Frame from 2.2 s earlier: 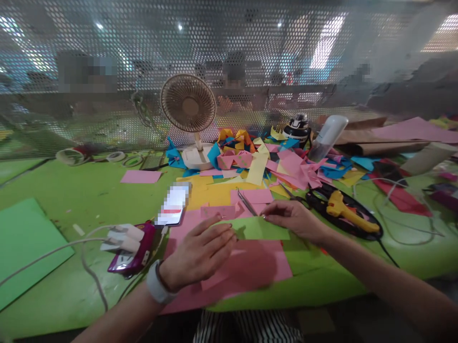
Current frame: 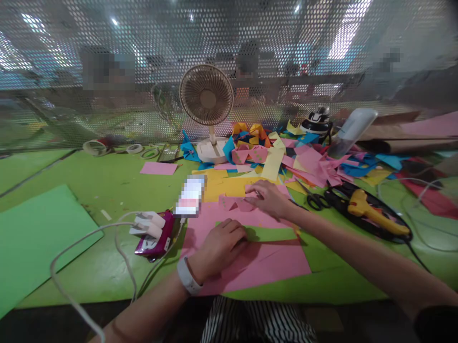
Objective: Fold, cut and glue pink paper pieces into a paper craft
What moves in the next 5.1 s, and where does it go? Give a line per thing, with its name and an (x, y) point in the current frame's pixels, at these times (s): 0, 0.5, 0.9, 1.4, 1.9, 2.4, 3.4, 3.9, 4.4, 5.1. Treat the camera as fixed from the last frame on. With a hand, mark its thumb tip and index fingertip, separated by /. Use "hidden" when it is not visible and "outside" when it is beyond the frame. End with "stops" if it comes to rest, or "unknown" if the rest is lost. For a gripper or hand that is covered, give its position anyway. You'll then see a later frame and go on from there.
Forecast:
green paper strip: (259, 233) (254, 235) (252, 234) (253, 233) (251, 230) (247, 217) (252, 237) (244, 239) (235, 240) (242, 241)
small folded pink paper piece: (237, 204) (251, 213) stops
left hand: (247, 243)/(247, 243) (246, 239)/(245, 243) (244, 246)/(243, 243) (242, 242)/(241, 242) (242, 239)/(241, 235) (249, 237)/(250, 240) (242, 245)/(241, 246) (223, 243)/(220, 248) (206, 247)/(201, 250) (278, 300)/(261, 246)
right hand: (246, 200)/(248, 196) (265, 244)/(263, 245) (268, 240)/(261, 242) (267, 238)/(269, 240) (262, 234)/(265, 228) (258, 287)/(247, 254) (267, 242)/(269, 244) (266, 242)/(271, 243) stops

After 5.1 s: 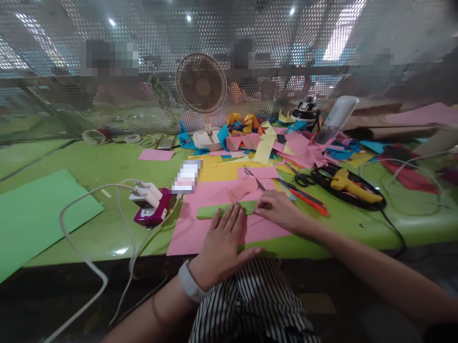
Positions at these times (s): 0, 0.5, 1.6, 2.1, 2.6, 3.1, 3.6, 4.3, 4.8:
left hand: (259, 253)/(247, 212) (260, 252)/(248, 211) (260, 251)/(248, 212) (261, 252)/(248, 212) (274, 252)/(255, 210) (284, 262)/(249, 212) (261, 256)/(224, 220) (206, 217)/(205, 219) (202, 221)/(196, 226)
right hand: (255, 210)/(259, 212) (267, 208)/(271, 209) (258, 236)/(255, 209) (271, 227)/(273, 200) (262, 231)/(253, 215) (263, 231)/(252, 214) (262, 232)/(253, 214) stops

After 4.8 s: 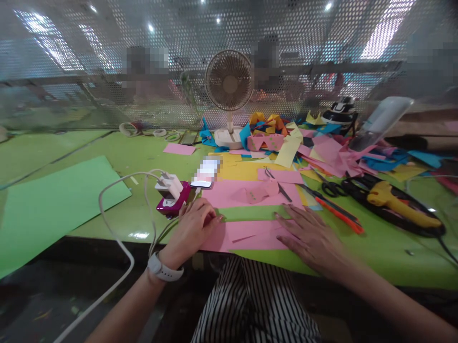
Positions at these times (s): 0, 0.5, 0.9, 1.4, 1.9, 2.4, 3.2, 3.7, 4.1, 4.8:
green paper strip: (250, 213) (251, 214) (256, 213) (252, 214) (252, 213) (256, 208) (256, 205) (257, 199) (255, 206) (249, 197)
left hand: (219, 217)/(214, 221) (214, 218)/(210, 215) (259, 232)/(250, 202) (275, 263)/(236, 214) (252, 260)/(223, 217) (247, 222)/(248, 220) (262, 210)/(264, 211) (243, 201)/(245, 202) (252, 209)/(254, 208) (220, 203)/(224, 202)
right hand: (282, 240)/(276, 217) (283, 240)/(276, 217) (283, 240)/(277, 217) (284, 242)/(277, 217) (292, 232)/(288, 212) (274, 218)/(269, 217) (276, 205)/(268, 206) (287, 192)/(281, 195) (272, 207)/(267, 201) (286, 196)/(280, 195)

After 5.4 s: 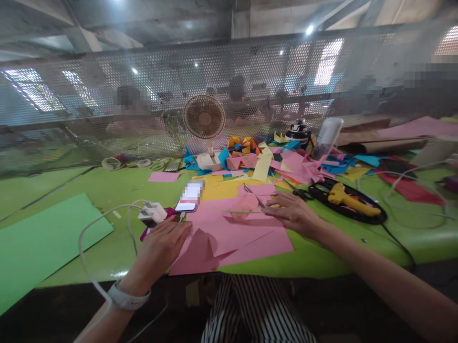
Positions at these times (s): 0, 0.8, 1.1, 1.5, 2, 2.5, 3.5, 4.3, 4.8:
green paper strip: (225, 213) (239, 219) (232, 219) (230, 220) (228, 219) hidden hidden (229, 219) (229, 220)
orange and black utility knife: (306, 211) (306, 207) (309, 204) (292, 211) (289, 215) (285, 214) (287, 220) (286, 226) (285, 227)
left hand: (189, 232)/(195, 224) (243, 242)/(256, 223) (246, 232)/(258, 214) (257, 257)/(261, 222) (259, 250)/(260, 219) unknown
right hand: (271, 216)/(262, 215) (305, 211)/(309, 209) (315, 210)/(315, 206) (299, 214)/(291, 209) (299, 219)/(289, 212) (298, 217)/(287, 211) (299, 224)/(286, 219) (298, 234)/(287, 230) (300, 237)/(287, 231)

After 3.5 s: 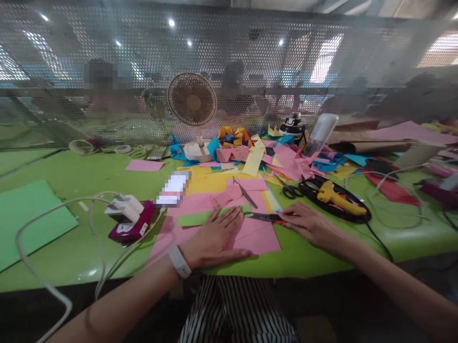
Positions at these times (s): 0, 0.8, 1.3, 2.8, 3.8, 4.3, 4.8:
orange and black utility knife: (275, 219) (273, 225) (273, 226) (269, 222) (263, 224) (259, 227) (255, 229)
right hand: (287, 224)/(274, 218) (286, 233)/(275, 229) (287, 237)/(274, 230) (282, 229)/(269, 226) (275, 232)/(262, 226) (272, 235)/(261, 230) (268, 236)/(256, 230)

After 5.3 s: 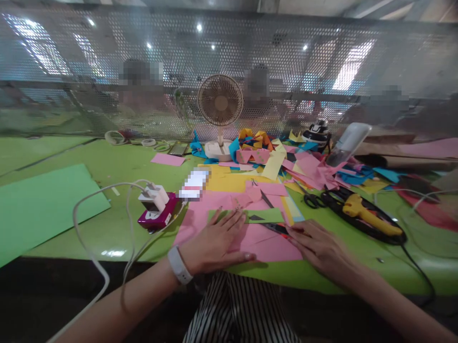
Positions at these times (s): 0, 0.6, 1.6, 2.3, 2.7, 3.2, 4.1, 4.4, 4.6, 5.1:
green paper strip: (245, 216) hidden (245, 217) (245, 219) (246, 220) (246, 222) (244, 227) (237, 226) stops
orange and black utility knife: (285, 231) (278, 230) (274, 233) (267, 234) (263, 231) (262, 233) (259, 236) (256, 236) stops
right hand: (296, 242)/(284, 233) (290, 240)/(277, 233) (289, 244)/(276, 237) (280, 244)/(268, 236) (271, 241)/(262, 233) (266, 240)/(259, 233) (267, 245)/(258, 239) (265, 244)/(257, 237) (258, 242)/(252, 236) (260, 243)/(253, 236)

